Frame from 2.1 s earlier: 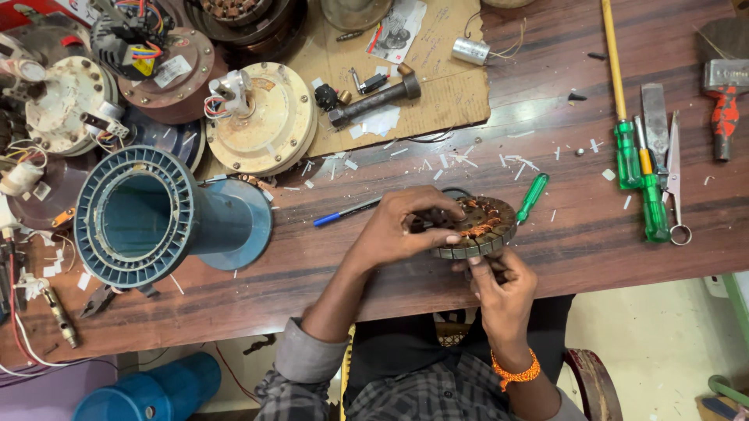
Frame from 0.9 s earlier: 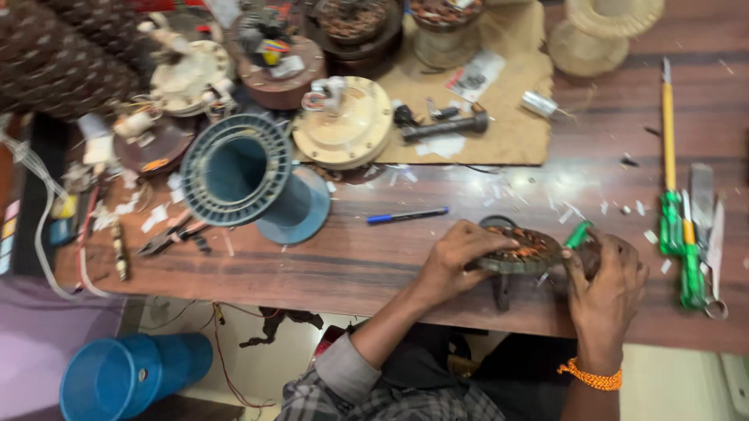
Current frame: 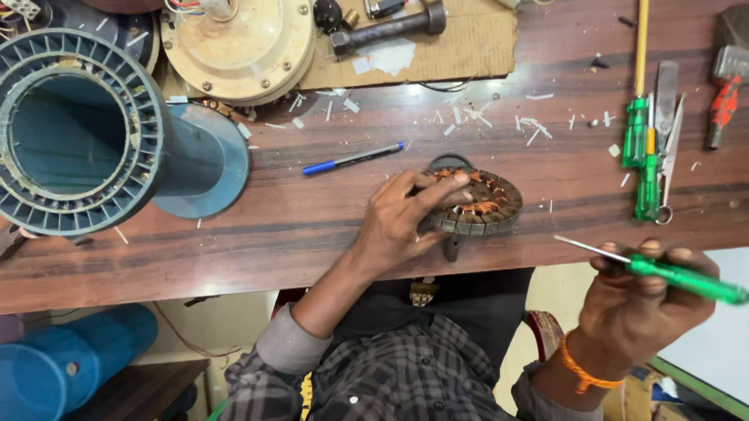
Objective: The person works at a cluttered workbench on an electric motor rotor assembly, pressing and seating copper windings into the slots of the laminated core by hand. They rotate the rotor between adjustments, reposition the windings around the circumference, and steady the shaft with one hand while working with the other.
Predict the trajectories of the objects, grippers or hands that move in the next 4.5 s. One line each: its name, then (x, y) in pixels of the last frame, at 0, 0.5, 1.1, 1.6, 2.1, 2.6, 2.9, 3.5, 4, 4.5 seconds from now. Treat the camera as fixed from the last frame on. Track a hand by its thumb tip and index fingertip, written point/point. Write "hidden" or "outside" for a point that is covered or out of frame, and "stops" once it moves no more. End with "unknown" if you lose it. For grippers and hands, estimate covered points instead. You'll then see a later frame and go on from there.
motor rotor with copper windings: (475, 202) (478, 203) (480, 201) (478, 201) (476, 196) (468, 196) (467, 195) (464, 186) (467, 184) (470, 184)
small green-handled screwdriver: (655, 268) (549, 241) (529, 254) (546, 227) (587, 207) (571, 172) (565, 170) stops
left hand: (447, 233)/(460, 174) (460, 236)/(464, 173) (460, 233)/(459, 167) (448, 231)/(464, 188) (439, 223)/(466, 198) (439, 245)/(453, 197) (428, 246)/(448, 192) (443, 210)/(451, 181) (446, 204)/(456, 179) (445, 203)/(463, 180)
right hand: (648, 275)/(661, 261) (545, 246)/(580, 208) (515, 247)/(543, 238) (527, 231)/(553, 214) (571, 208)/(592, 193) (561, 184)/(571, 179) (450, 227)/(462, 214) (487, 228)/(473, 230) (499, 236)/(499, 228) (492, 159)/(495, 156)

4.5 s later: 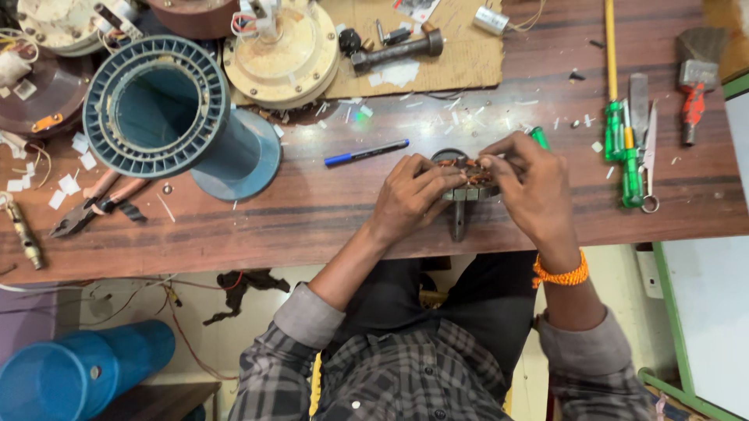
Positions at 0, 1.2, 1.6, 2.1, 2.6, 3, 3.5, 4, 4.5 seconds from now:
left hand: (449, 201)/(463, 175) (452, 177)/(465, 170) (449, 182)/(461, 172) (462, 208)/(456, 174) (443, 195)/(459, 174) (461, 205)/(456, 168) (471, 174)/(476, 164) (456, 199)/(457, 175) (448, 203)/(459, 169)
right hand: (487, 156)/(490, 154) (472, 178)/(479, 171) (468, 203)/(478, 195) (471, 232)/(472, 227) (501, 208)/(502, 205) (484, 153)/(486, 148) (478, 175)/(490, 168) (460, 231)/(460, 227) (521, 218)/(526, 215)

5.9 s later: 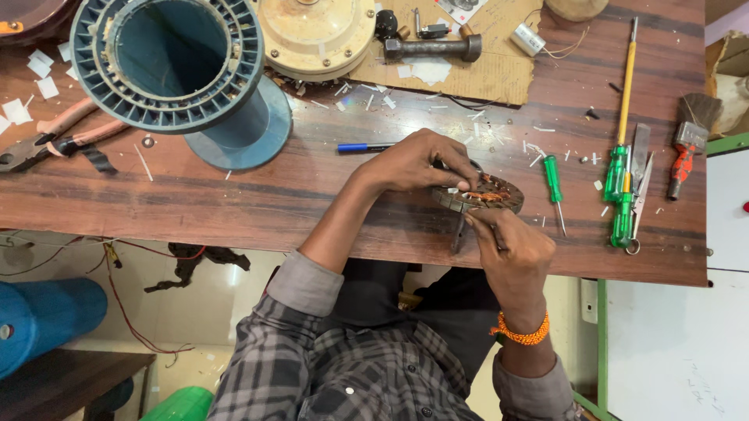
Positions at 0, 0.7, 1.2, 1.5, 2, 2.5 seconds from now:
left hand: (463, 192)/(478, 180) (464, 212)/(472, 185) (456, 222)/(474, 185) (463, 225)/(476, 183) (471, 223)/(469, 189) (468, 222)/(465, 190)
right hand: (469, 215)/(477, 212) (456, 241)/(457, 238) (502, 250)/(505, 244) (512, 213)/(516, 209) (508, 217)/(513, 212) (492, 169)/(500, 166)

